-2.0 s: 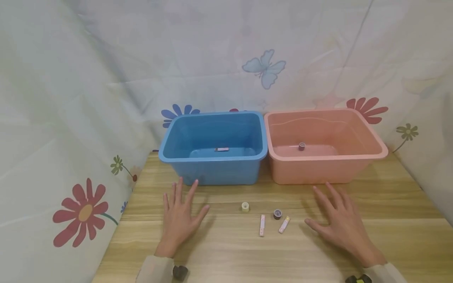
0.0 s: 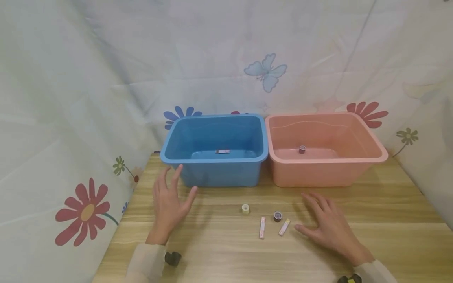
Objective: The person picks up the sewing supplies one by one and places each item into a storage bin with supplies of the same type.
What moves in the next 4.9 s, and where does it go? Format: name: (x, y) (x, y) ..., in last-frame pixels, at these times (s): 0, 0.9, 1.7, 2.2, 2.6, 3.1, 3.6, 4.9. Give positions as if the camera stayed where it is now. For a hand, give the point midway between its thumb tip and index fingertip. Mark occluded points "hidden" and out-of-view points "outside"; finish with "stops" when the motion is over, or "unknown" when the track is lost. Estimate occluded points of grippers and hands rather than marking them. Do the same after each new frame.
left hand: (185, 175) (173, 165) (169, 156) stops
right hand: (293, 208) (285, 212) (282, 215) (279, 218) (278, 220) (278, 221) (279, 223) (281, 219)

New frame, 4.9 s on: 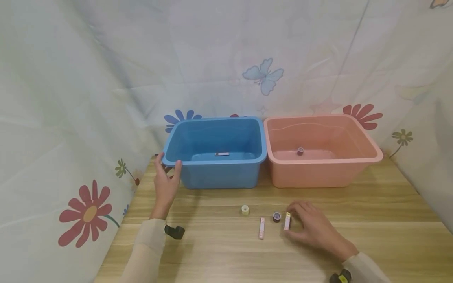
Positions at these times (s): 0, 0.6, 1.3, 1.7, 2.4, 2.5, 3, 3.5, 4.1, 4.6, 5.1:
white and pink needle packet with gold end: (287, 221) (287, 216) (286, 211) (285, 208) (283, 206) (282, 205) (280, 205) (278, 202) (276, 199) (275, 196) (275, 191)
right hand: (280, 219) (280, 214) (279, 209) (279, 206) (276, 204) (275, 203) (273, 202) (271, 200) (268, 197) (267, 194) (267, 189)

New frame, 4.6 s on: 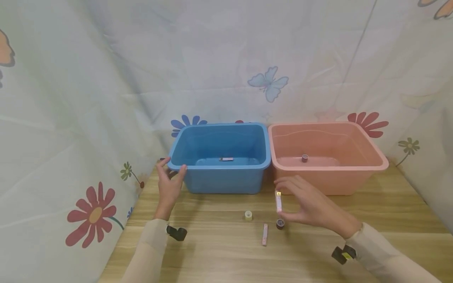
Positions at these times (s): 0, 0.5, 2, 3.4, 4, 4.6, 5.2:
white and pink needle packet with gold end: (279, 201) (279, 196) (270, 174) (259, 159) (256, 152) (256, 147) (249, 142)
right hand: (271, 200) (271, 194) (262, 174) (252, 160) (250, 153) (249, 149) (241, 143)

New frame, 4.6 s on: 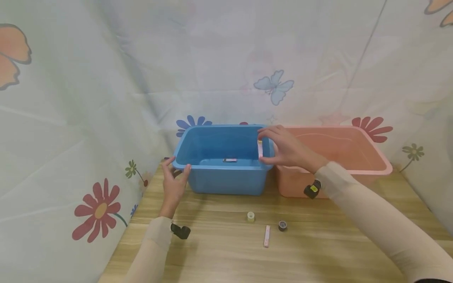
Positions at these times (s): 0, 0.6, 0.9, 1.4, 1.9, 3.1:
white and pink needle packet with gold end: (260, 149) (254, 143) (253, 141) (251, 138) (248, 135) (238, 128)
right hand: (253, 150) (246, 144) (245, 142) (244, 140) (241, 136) (231, 129)

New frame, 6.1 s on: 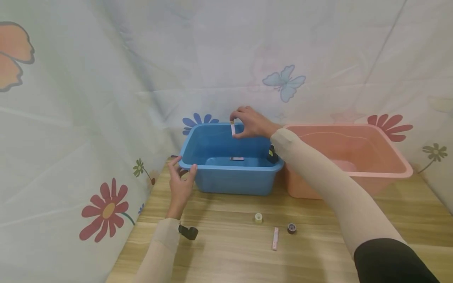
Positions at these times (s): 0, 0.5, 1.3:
white and pink needle packet with gold end: (233, 128) (234, 129) (238, 163)

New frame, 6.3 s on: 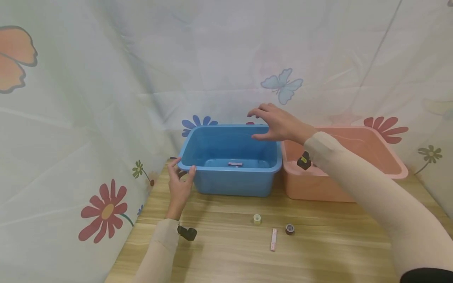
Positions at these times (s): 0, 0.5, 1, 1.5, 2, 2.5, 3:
right hand: (245, 128) (248, 128) (249, 130) (251, 132) (252, 136) (254, 139) (257, 142)

